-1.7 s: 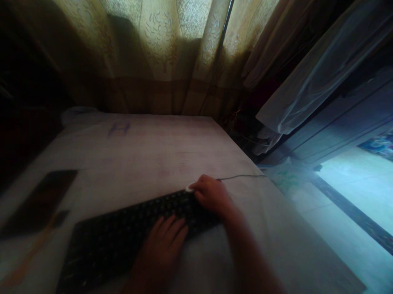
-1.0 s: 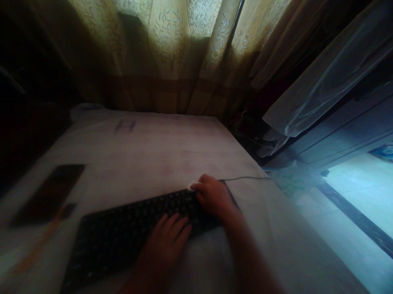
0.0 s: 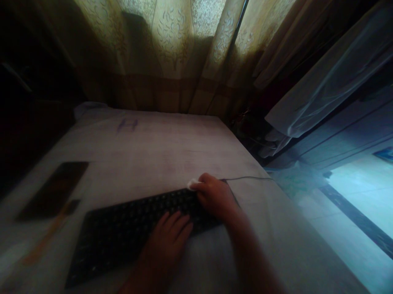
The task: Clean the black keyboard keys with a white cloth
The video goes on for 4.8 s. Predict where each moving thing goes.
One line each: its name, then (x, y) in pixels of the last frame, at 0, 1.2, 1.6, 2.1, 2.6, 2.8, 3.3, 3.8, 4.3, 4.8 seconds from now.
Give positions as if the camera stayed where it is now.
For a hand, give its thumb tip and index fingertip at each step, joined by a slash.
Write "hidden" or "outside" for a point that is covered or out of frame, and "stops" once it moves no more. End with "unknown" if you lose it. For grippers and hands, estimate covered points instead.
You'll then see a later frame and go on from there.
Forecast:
small white cloth: (192, 185) (200, 186) (186, 181) (176, 193) (173, 192) (174, 193) (176, 185) (172, 193) (159, 195) (172, 191)
left hand: (179, 235)/(192, 225) (178, 234)/(192, 225) (154, 233)/(156, 212) (87, 222)/(94, 210) (84, 222)/(93, 211) (84, 222)/(93, 212) (87, 222)/(96, 211) (93, 222)/(101, 210) stops
right hand: (199, 190)/(190, 187) (209, 190)/(197, 187) (195, 185)/(184, 179) (183, 197)/(174, 195) (182, 196)/(173, 194) (181, 197)/(172, 196) (183, 191)/(174, 190) (176, 195)/(173, 200) (164, 199)/(159, 199) (177, 195)/(168, 196)

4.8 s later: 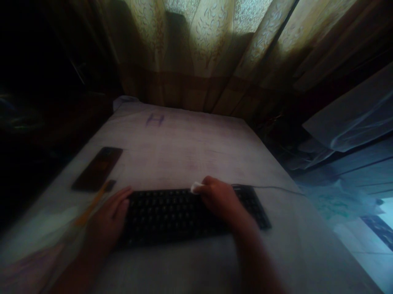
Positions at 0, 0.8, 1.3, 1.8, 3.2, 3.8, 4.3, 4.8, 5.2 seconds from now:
small white cloth: (196, 187) (186, 189) (174, 186) (173, 192) (191, 194) (175, 186) (167, 192) (150, 190) (144, 195)
right hand: (201, 192)/(191, 191) (193, 193)/(182, 192) (175, 192)/(173, 195) (176, 197)/(171, 200) (200, 197)/(188, 195) (184, 192)/(172, 186) (171, 195)/(165, 194) (156, 193)/(150, 193) (147, 203)/(144, 203)

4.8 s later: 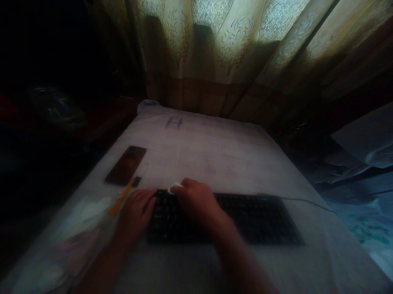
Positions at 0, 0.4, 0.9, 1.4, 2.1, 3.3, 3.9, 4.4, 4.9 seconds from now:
small white cloth: (173, 189) (167, 193) (167, 189) (158, 190) (166, 185) (178, 196) (194, 196) (198, 183) (192, 188)
left hand: (155, 197)/(159, 191) (154, 197)/(158, 191) (152, 197)/(156, 194) (146, 197)/(152, 190) (151, 197)/(157, 191) stops
right hand: (179, 192)/(173, 191) (170, 201)/(167, 201) (169, 196)/(165, 196) (157, 199)/(157, 200) (168, 193)/(162, 192) (181, 204)/(173, 200) (199, 202)/(190, 200) (200, 191)/(193, 191) (195, 194)/(192, 198)

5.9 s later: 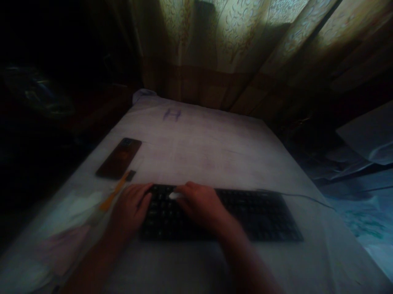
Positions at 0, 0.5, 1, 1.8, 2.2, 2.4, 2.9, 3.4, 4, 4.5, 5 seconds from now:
small white cloth: (174, 195) (181, 194) (177, 194) (170, 189) (176, 194) (176, 185) (182, 191) (211, 171) (230, 190) (216, 201) (205, 201)
black keyboard: (219, 214) (219, 214) (219, 214) (219, 214) (219, 214) (219, 214) (219, 214) (219, 214) (226, 224) (234, 229) (226, 224)
left hand: (149, 194)/(153, 186) (149, 194)/(154, 186) (149, 193)/(154, 186) (149, 194)/(154, 186) (149, 193)/(154, 186) (149, 193)/(154, 186) (149, 193)/(154, 186) (149, 194)/(153, 186) (155, 196)/(159, 187) (165, 183)/(167, 182) (168, 182)/(171, 182)
right hand: (180, 197)/(175, 192) (186, 194)/(183, 193) (183, 194)/(180, 191) (175, 192)/(174, 194) (182, 194)/(179, 194) (182, 188)/(179, 189) (188, 192)/(184, 191) (214, 176)/(211, 173) (236, 195)/(230, 187) (226, 205)/(216, 196) (214, 206)/(203, 201)

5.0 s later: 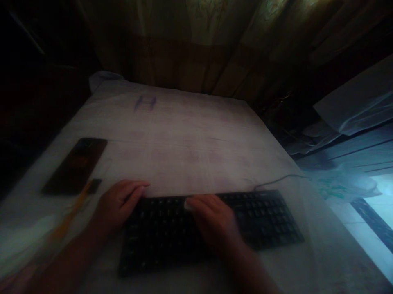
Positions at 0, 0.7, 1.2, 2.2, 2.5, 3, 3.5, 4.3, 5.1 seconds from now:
small white cloth: (187, 204) (187, 201) (192, 202) (201, 202) (208, 201) (216, 199) (218, 200) (234, 198) (242, 194)
right hand: (197, 209)/(185, 205) (193, 209)/(183, 206) (203, 207)/(190, 206) (211, 206)/(198, 205) (219, 206)/(205, 204) (228, 205)/(215, 202) (231, 206)/(217, 201) (246, 205)/(231, 199) (253, 200)/(242, 192)

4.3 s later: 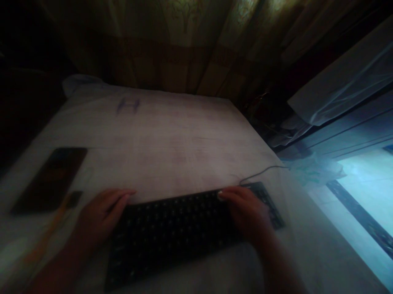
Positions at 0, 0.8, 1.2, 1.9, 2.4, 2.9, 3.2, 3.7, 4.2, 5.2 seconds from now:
small white cloth: (220, 194) (229, 190) (231, 196) (231, 198) (223, 201) (225, 198) (218, 202) (222, 198) (209, 206) (198, 206)
right hand: (232, 200)/(219, 195) (239, 194)/(228, 188) (241, 199)/(229, 194) (241, 200)/(228, 195) (232, 204)/(220, 199) (233, 203)/(223, 198) (228, 205)/(217, 202) (232, 202)/(222, 199) (220, 209)/(208, 204) (209, 209)/(197, 204)

